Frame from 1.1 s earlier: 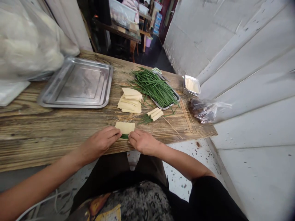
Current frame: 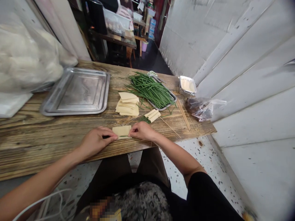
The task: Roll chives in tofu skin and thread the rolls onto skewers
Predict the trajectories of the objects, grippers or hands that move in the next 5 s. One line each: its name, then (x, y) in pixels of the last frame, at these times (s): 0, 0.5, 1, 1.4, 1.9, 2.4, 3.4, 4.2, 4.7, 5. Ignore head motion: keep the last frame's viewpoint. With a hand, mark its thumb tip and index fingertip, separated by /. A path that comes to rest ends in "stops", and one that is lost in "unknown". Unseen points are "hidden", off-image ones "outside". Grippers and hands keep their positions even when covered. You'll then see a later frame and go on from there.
left hand: (119, 137)/(116, 138) (121, 137)/(116, 139) (114, 136)/(117, 137) (116, 141)/(122, 140) (120, 137)/(121, 140) (116, 141)/(122, 138) stops
right hand: (129, 135)/(129, 136) (125, 141)/(121, 140) (123, 140)/(124, 141) (122, 139)/(123, 140) (122, 138)/(124, 138) (120, 137)/(122, 138) (122, 137)/(125, 137) (121, 137)/(123, 137) stops

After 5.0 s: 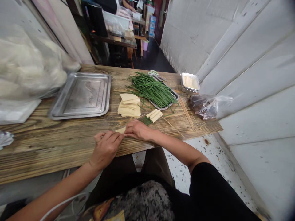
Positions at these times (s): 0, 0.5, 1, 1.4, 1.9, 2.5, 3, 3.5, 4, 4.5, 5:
tofu skin wrapper with chives: (121, 131) (121, 131) (122, 130) (121, 130) (123, 130) (122, 127) (126, 126) stops
skewer of tofu skin rolls: (155, 115) (155, 115) (155, 115) (155, 115) (155, 115) (155, 115) (154, 115) (158, 119) (133, 141) (129, 141) (128, 141)
left hand: (118, 139)/(125, 137) (121, 139)/(124, 136) (121, 135)/(124, 137) (120, 138)/(125, 135) (122, 135)/(124, 132) (122, 131)/(124, 131) (120, 130)/(124, 129) (122, 128)/(123, 129) stops
right hand: (123, 136)/(124, 136) (123, 136)/(129, 137) (123, 134)/(127, 135) (122, 133)/(129, 135) (122, 132)/(128, 134) (122, 130)/(127, 132) (153, 119)/(152, 116) (171, 125)/(167, 126) (145, 151)/(145, 155) (142, 152)/(139, 150) (141, 151)/(137, 151)

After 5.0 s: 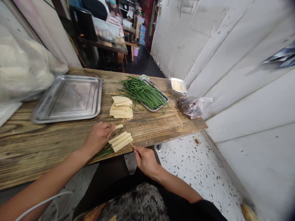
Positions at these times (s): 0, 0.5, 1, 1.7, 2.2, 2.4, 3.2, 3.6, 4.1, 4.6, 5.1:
tofu skin wrapper with chives: (118, 126) (119, 127) (118, 126) (117, 127) (113, 128) stops
skewer of tofu skin rolls: (121, 142) (121, 141) (120, 140) (119, 134) (118, 134) stops
bamboo skewer: hidden hidden hidden hidden hidden hidden (174, 109) (175, 103) (129, 150) stops
left hand: (114, 129)/(116, 130) (115, 129)/(117, 130) (114, 129)/(118, 129) (114, 129)/(118, 130) (112, 136)/(110, 125) (114, 141)/(113, 130) (117, 146)/(123, 136) (113, 144)/(115, 136) (112, 144)/(116, 139) (113, 144)/(117, 140) (112, 142)/(113, 140)
right hand: (134, 151)/(130, 152) (134, 151)/(131, 155) (133, 151)/(130, 153) (132, 145)/(131, 146) (131, 145)/(130, 144) (133, 141)/(134, 143) (179, 115)/(179, 117) (180, 112)/(181, 113) (144, 166)/(138, 157) (144, 167)/(139, 160) (143, 168)/(139, 161)

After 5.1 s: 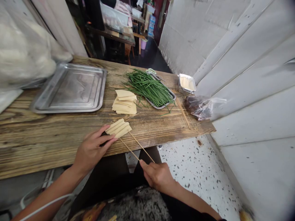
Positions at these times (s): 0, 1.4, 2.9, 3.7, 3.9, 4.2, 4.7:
right hand: (143, 169)/(140, 161) (142, 170)/(139, 161) (139, 165)/(135, 158) (138, 163)/(132, 154) (138, 163)/(132, 153) (137, 164)/(131, 152) (135, 164)/(130, 151)

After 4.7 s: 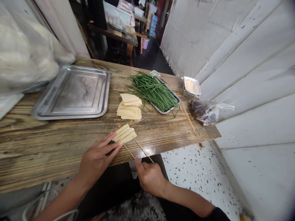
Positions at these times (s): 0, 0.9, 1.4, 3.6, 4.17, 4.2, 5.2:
tofu skin wrapper with chives: (121, 129) (121, 128) (121, 129) (98, 72) stops
skewer of tofu skin rolls: (125, 134) (125, 134) (125, 135) (97, 76) stops
bamboo skewer: (130, 152) (129, 151) (127, 149) (85, 95) stops
square tofu skin sheet: hidden hidden hidden (130, 99) (128, 98) (128, 98) (129, 90)
right hand: (140, 172)/(134, 158) (137, 171)/(131, 155) (134, 165)/(128, 152) (153, 115)/(151, 114) (131, 100)/(131, 103) (131, 100)/(131, 103) (131, 86)/(129, 89)

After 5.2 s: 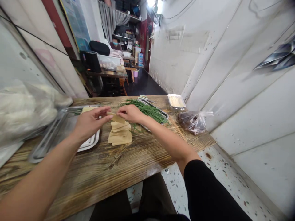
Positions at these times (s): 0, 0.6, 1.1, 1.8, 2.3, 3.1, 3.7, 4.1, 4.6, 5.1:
square tofu skin sheet: (117, 117) (124, 153) (125, 158) stops
small bunch of chives: hidden hidden hidden hidden (154, 114) (155, 115) (155, 115) (155, 114) (159, 111) (169, 102)
left hand: (114, 113)/(110, 110) (118, 166)/(123, 160) (114, 182)/(121, 171) (115, 182)/(121, 171) (116, 181)/(121, 170) (116, 179)/(121, 170) (116, 180)/(121, 170) (116, 179)/(122, 169) (117, 179)/(122, 168) (114, 177)/(119, 164)
right hand: (118, 114)/(117, 117) (125, 163)/(128, 166) (161, 119)/(159, 120) (161, 119)/(160, 120) (160, 120)/(160, 120) (156, 118)/(160, 119) (159, 119)/(162, 117) (160, 111)/(160, 113) (163, 109)/(164, 109) (181, 96)/(177, 100)

